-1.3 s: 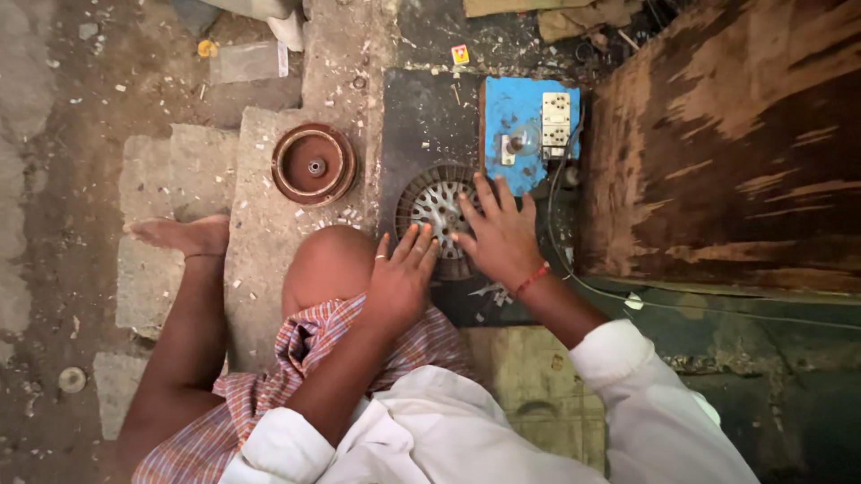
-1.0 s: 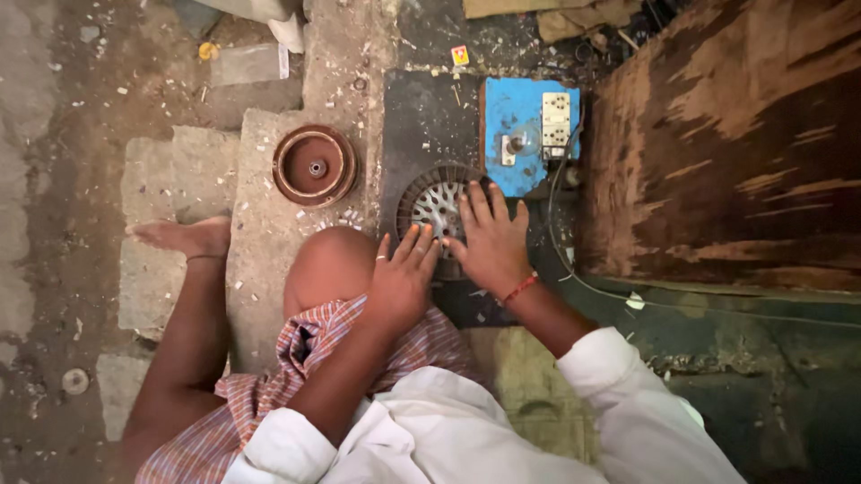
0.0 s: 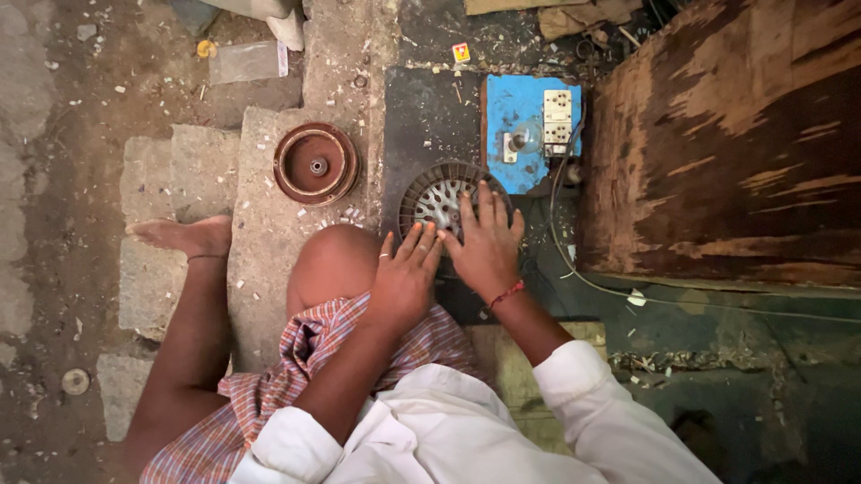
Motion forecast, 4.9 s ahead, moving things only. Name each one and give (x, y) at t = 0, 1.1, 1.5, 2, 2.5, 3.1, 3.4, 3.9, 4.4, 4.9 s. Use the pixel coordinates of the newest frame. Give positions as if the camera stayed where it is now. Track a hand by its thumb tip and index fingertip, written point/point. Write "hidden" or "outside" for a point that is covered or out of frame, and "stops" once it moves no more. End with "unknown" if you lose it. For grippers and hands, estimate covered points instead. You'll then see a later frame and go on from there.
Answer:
right hand: (442, 233)/(466, 193) (433, 221)/(469, 186) (430, 221)/(465, 185) (433, 225)/(466, 190) (433, 219)/(468, 187) (429, 225)/(465, 187) (437, 223)/(465, 189) (449, 212)/(463, 183) (478, 219)/(485, 186) (461, 228)/(465, 202)

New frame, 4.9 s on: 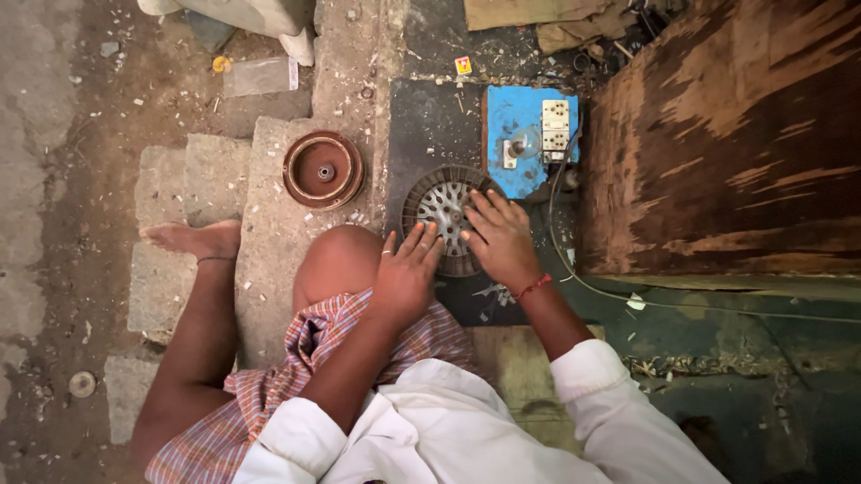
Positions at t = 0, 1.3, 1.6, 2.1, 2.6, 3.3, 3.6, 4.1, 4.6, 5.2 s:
right hand: (462, 232)/(466, 207) (441, 227)/(467, 190) (441, 230)/(467, 191) (434, 225)/(468, 186) (436, 217)/(471, 185) (438, 216)/(470, 184) (444, 219)/(469, 189) (442, 222)/(469, 190) (449, 215)/(471, 185) (435, 228)/(466, 193)

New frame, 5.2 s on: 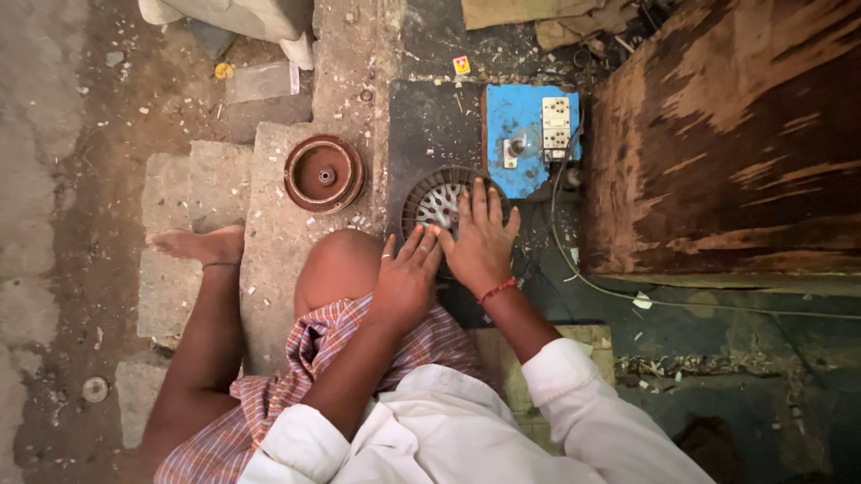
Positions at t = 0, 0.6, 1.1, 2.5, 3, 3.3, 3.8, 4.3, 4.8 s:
right hand: (437, 229)/(467, 193) (450, 227)/(463, 192) (451, 234)/(464, 196) (452, 240)/(466, 200) (457, 232)/(468, 191) (454, 239)/(465, 203) (446, 243)/(465, 207) stops

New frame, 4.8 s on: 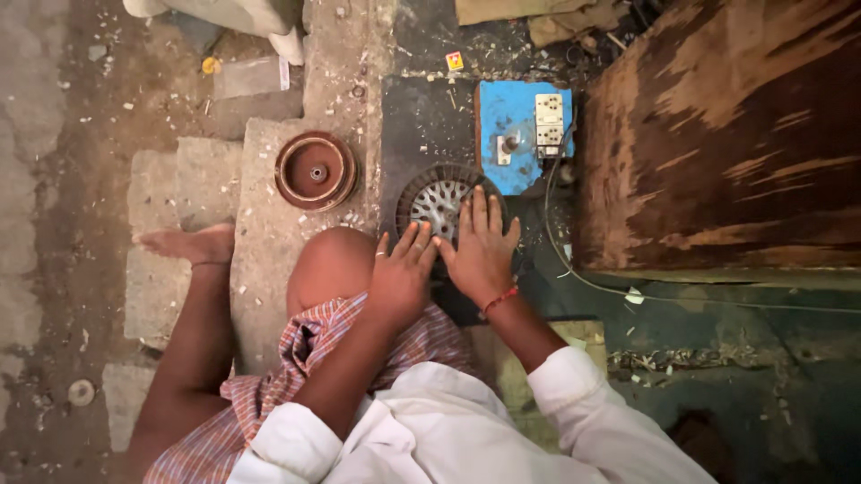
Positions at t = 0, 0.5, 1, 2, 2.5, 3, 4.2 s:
right hand: (436, 238)/(467, 199) (437, 228)/(472, 189) (438, 231)/(467, 196) (436, 231)/(465, 194) (438, 228)/(471, 191) (443, 234)/(467, 192) (475, 218)/(478, 210)

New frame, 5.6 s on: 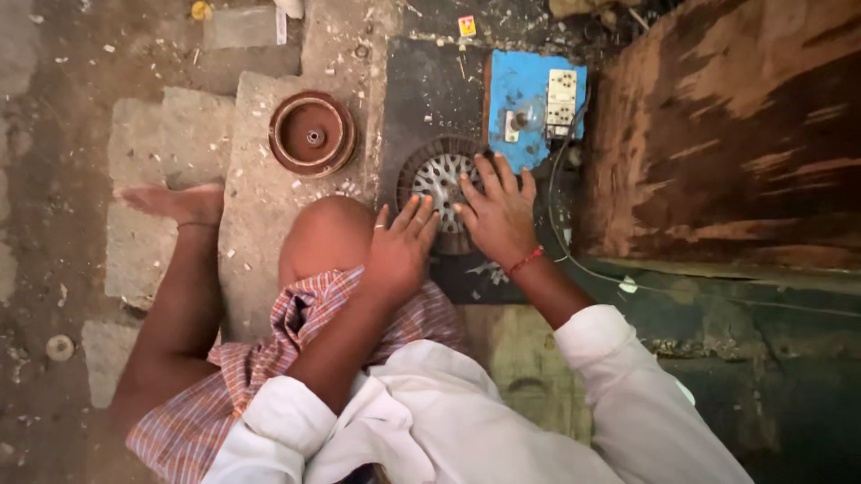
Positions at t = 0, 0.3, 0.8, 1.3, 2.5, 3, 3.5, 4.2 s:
right hand: (463, 209)/(468, 182) (453, 213)/(462, 183) (445, 211)/(461, 177) (454, 208)/(464, 179) (467, 205)/(469, 180) (465, 225)/(468, 194) (453, 226)/(467, 192) (448, 225)/(467, 192)

